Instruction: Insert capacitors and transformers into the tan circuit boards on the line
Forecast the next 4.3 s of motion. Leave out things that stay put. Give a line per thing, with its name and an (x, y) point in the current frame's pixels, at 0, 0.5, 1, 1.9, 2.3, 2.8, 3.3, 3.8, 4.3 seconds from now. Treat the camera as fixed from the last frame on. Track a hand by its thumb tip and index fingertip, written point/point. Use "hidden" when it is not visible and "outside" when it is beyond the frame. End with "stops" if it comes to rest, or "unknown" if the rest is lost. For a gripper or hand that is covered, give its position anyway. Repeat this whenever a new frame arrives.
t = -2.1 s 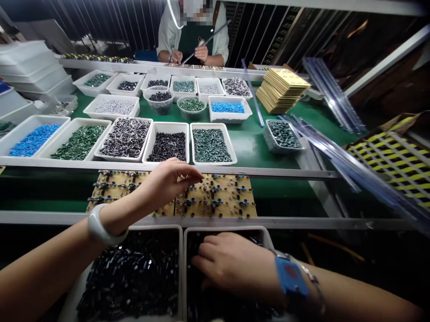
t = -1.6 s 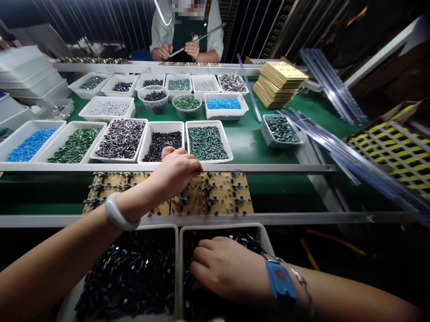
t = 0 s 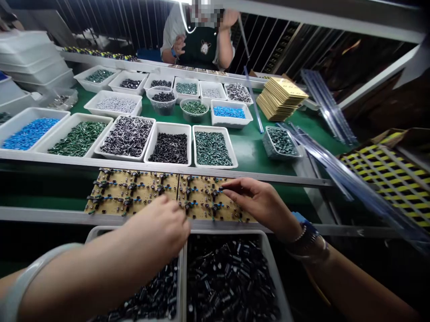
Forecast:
left hand: (175, 235)/(179, 235) (158, 271)/(156, 280) (178, 237)/(188, 242) (226, 181)/(228, 182) (232, 177)/(231, 182) (232, 175)/(229, 182) (199, 213)/(202, 218) (160, 269)/(158, 277) (164, 249)/(172, 264)
right hand: (225, 192)/(221, 186) (217, 184)/(214, 182) (215, 182)/(212, 178) (195, 287)/(204, 285) (196, 290)/(206, 289) (199, 277)/(201, 275) (254, 199)/(247, 193) (246, 188)/(238, 184) (248, 186)/(236, 183)

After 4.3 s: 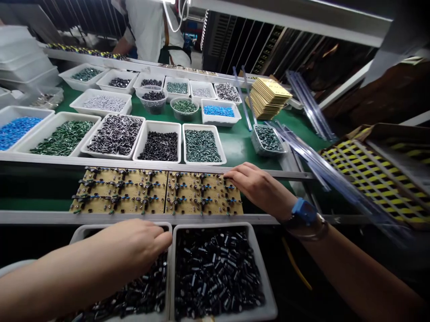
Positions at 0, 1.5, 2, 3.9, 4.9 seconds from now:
left hand: (152, 243)/(160, 258) (221, 183)/(222, 189) (223, 182)/(224, 188) (147, 256)/(148, 267) (197, 204)/(203, 204)
right hand: (235, 180)/(224, 178) (197, 271)/(202, 270) (198, 267)/(199, 267) (240, 195)/(225, 193) (202, 265)/(205, 248)

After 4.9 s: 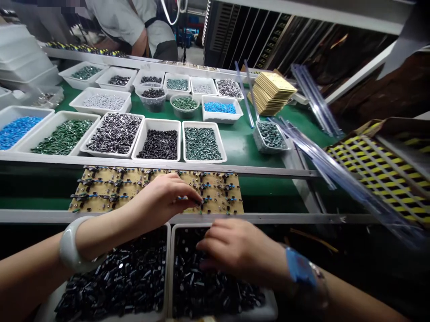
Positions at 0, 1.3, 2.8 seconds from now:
left hand: (195, 203)/(202, 203) (222, 200)/(221, 202) (113, 262)/(131, 260)
right hand: (200, 265)/(203, 247) (227, 228)/(226, 223) (253, 266)/(253, 274)

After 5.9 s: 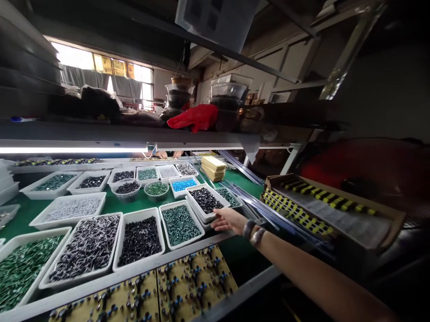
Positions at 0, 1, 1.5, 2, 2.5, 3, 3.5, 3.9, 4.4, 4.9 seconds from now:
clear tub of dark green capacitors: (227, 197) (229, 186) (208, 238) outside outside outside stops
right hand: (215, 208)/(215, 212) (233, 187)/(231, 190) unknown

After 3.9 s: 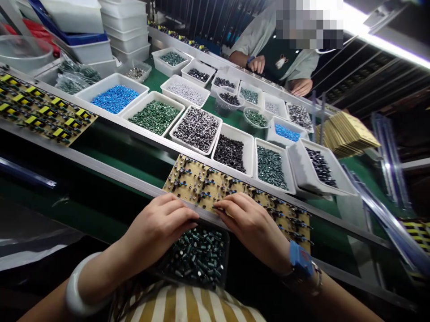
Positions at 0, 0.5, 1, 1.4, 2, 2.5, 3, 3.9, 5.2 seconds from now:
left hand: (193, 221)/(198, 219) (184, 208)/(189, 204) (183, 195)/(188, 193) (185, 194)/(187, 192) (202, 213)/(198, 204) (200, 243)/(196, 250) (191, 207)/(194, 207) (188, 181)/(192, 183) (203, 249)/(195, 251)
right hand: (219, 210)/(215, 207) (218, 211)/(214, 208) (190, 251)/(194, 245) (201, 241)/(201, 246) (226, 209)/(216, 198) (223, 197)/(218, 194) (222, 196)/(217, 194) (197, 245)/(189, 241) (231, 184)/(227, 181)

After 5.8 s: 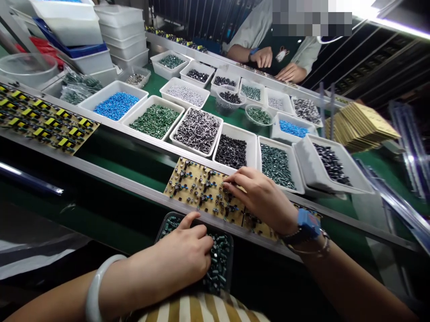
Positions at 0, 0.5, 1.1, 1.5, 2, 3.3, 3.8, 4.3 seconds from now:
left hand: (209, 257)/(198, 263) (201, 242)/(197, 249) (191, 194)/(198, 185) (195, 171)/(198, 174) (194, 167)/(200, 173) (204, 176)/(203, 173) (234, 260)/(237, 258) (264, 282)/(256, 288)
right hand: (226, 185)/(226, 185) (223, 185)/(228, 186) (188, 264)/(201, 258) (194, 260)/(203, 263) (188, 260)/(191, 253) (216, 256)/(205, 243) (289, 215)/(284, 208) (287, 210)/(281, 206)

